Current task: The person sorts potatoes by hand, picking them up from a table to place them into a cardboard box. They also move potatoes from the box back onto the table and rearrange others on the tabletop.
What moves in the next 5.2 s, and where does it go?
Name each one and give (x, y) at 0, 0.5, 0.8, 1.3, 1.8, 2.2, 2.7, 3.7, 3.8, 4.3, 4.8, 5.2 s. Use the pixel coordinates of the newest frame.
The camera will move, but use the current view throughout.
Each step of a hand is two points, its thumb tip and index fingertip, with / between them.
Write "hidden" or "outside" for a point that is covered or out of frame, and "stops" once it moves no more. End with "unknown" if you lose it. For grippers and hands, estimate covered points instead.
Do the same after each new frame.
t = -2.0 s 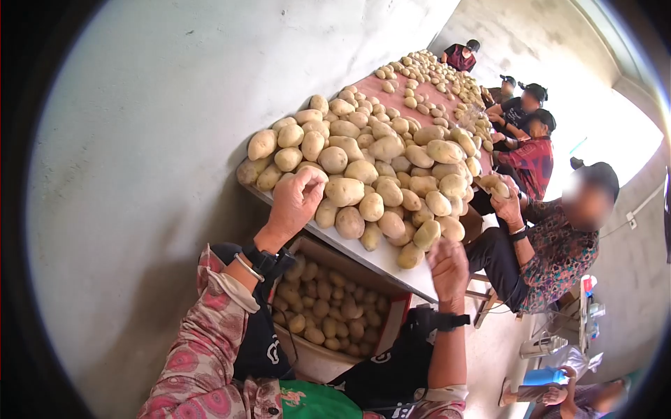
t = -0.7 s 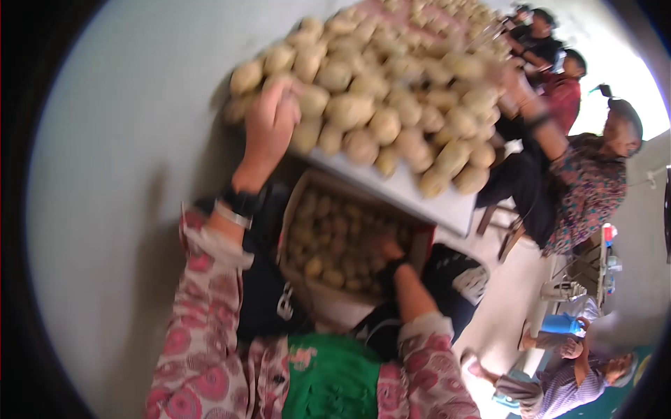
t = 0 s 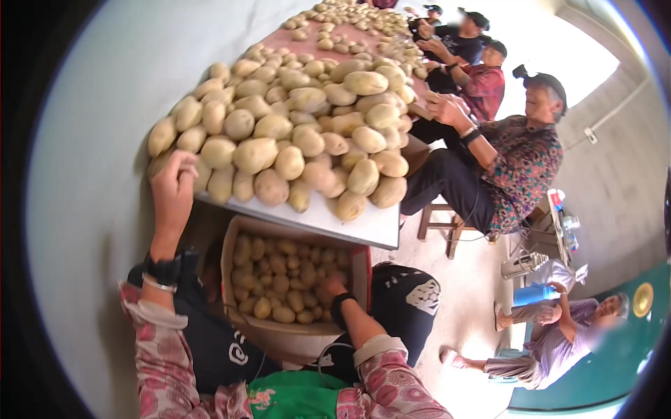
round tan potato: hidden hidden hidden (290, 281) (426, 214) (447, 201) (453, 207) (439, 199) (438, 198) (428, 197) (413, 196) (345, 197)
oblong pale potato: hidden hidden hidden hidden hidden hidden hidden hidden hidden (211, 118) (203, 126) (198, 126)
right hand: (320, 277)/(321, 268) (301, 270)/(304, 259) (298, 273)/(302, 263) (281, 275)/(281, 277) (448, 204)/(434, 194) (473, 199)/(460, 187) (478, 200)/(468, 190) (467, 188)/(455, 179) (467, 188)/(455, 178) (456, 186)/(443, 176) (435, 177)/(421, 171) (363, 184)/(344, 175)

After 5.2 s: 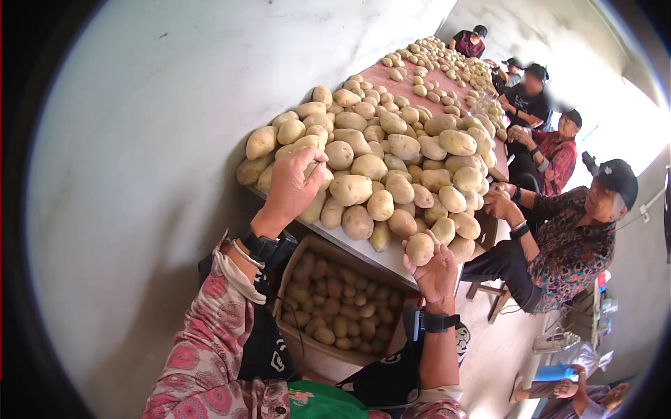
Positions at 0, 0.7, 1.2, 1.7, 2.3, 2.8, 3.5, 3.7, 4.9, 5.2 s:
round tan potato: (420, 248) (397, 256) (397, 256) (397, 256) (396, 257) (396, 259) hidden hidden hidden hidden
oval beige potato: (399, 189) (399, 189) (399, 189) (399, 189) (399, 189) (399, 189) (399, 189) (399, 189) (374, 178) (369, 174)
left hand: (322, 164)/(322, 160) (378, 238)/(388, 218) (308, 154)/(312, 150) (253, 164)/(258, 155) (218, 175)/(220, 162) (217, 164)/(220, 156) (250, 169)/(253, 157) (261, 169)/(264, 159) (376, 199)/(394, 172) (383, 197)/(399, 169)
right hand: (444, 244)/(428, 230) (403, 184)/(412, 156) (440, 294)/(436, 287) (389, 341)/(386, 336) (392, 264)/(409, 250) (386, 269)/(403, 248) (413, 329)/(425, 325) (398, 342)/(407, 343) (396, 352)/(397, 357) (401, 348)/(401, 354)

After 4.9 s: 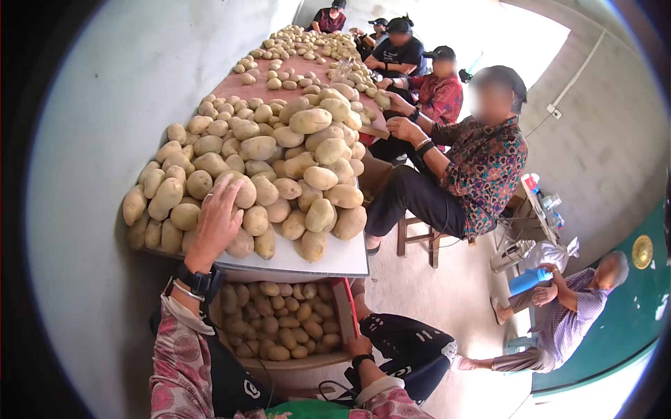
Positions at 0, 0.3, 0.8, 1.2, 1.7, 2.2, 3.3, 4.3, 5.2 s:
oblong pale potato: (168, 195) (168, 195) (168, 195) (168, 195) (168, 195) (168, 195) (172, 190) (231, 265) hidden
oval beige potato: (240, 191) (238, 188) (238, 188) (218, 173) (225, 196) hidden hidden hidden hidden
left hand: (235, 214)/(239, 181) (243, 208)/(246, 175) (248, 205)/(251, 170) (233, 182)/(219, 165) (203, 209)/(229, 204) (270, 292)/(276, 272) (182, 202)/(170, 177) (240, 266)/(246, 253) (244, 257)/(248, 241)

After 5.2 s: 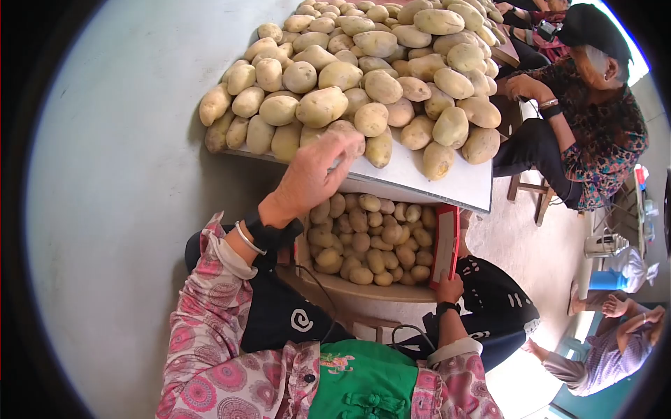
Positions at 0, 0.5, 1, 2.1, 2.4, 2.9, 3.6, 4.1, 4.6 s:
small yellow potato: (371, 118) (376, 115) (385, 115) hidden hidden hidden hidden hidden hidden
greenish oval potato: (451, 128) (451, 128) (451, 128) (451, 128) (451, 128) (454, 125) (438, 168) (381, 238) hidden
left hand: (351, 159)/(359, 139) (376, 140)/(389, 116) (389, 125)/(392, 102) (408, 176)/(414, 174) (437, 165)/(453, 141) (449, 154)/(469, 147) (435, 178)/(439, 152) (390, 241)/(404, 227) (345, 230)/(358, 210)

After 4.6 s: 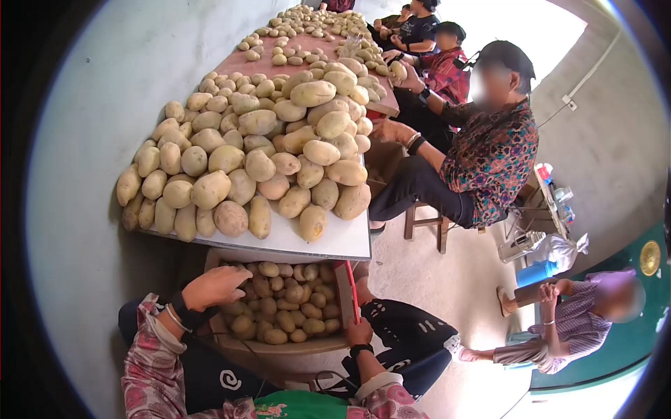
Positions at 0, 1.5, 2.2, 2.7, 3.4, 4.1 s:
blemished golden potato: (312, 222) (311, 230) (353, 301) (312, 320) (273, 332) hidden
left hand: (243, 295)/(250, 277) (152, 244)/(150, 231) (109, 214)/(112, 208) (111, 215)/(113, 207) (107, 223)/(106, 213) (100, 229)/(94, 219)
right hand: (351, 318)/(356, 324) (300, 238)/(315, 218) (355, 290)/(345, 292) (309, 311)/(307, 310) (263, 331)/(263, 329) (199, 219)/(196, 181)

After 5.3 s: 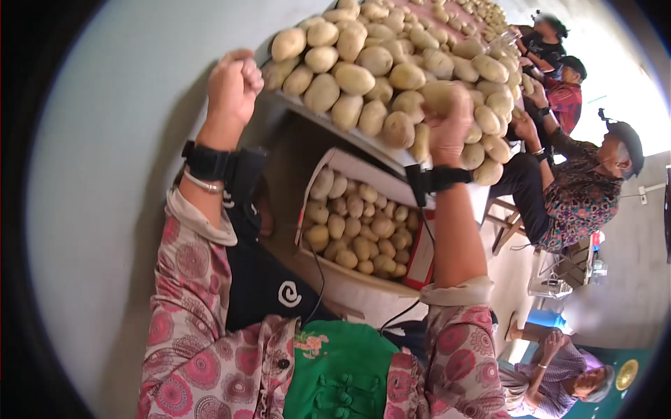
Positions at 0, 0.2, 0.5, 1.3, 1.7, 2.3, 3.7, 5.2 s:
large yellow potato: (440, 100) (477, 168) (410, 251) hidden hidden hidden hidden hidden
smooth oval yellow potato: (354, 79) (354, 79) (354, 79) (354, 79) (354, 79) (348, 75) (347, 252) hidden
narrow yellowish potato: (420, 142) (420, 142) (420, 142) (420, 142) (420, 142) (420, 142) (420, 142) (408, 245)
right hand: (432, 96)/(450, 85) (512, 172)/(483, 149) (425, 237)/(408, 236) (338, 220)/(333, 214) (345, 182)/(342, 178) (338, 85)/(358, 64) (346, 247)/(345, 236) (412, 251)/(420, 238)

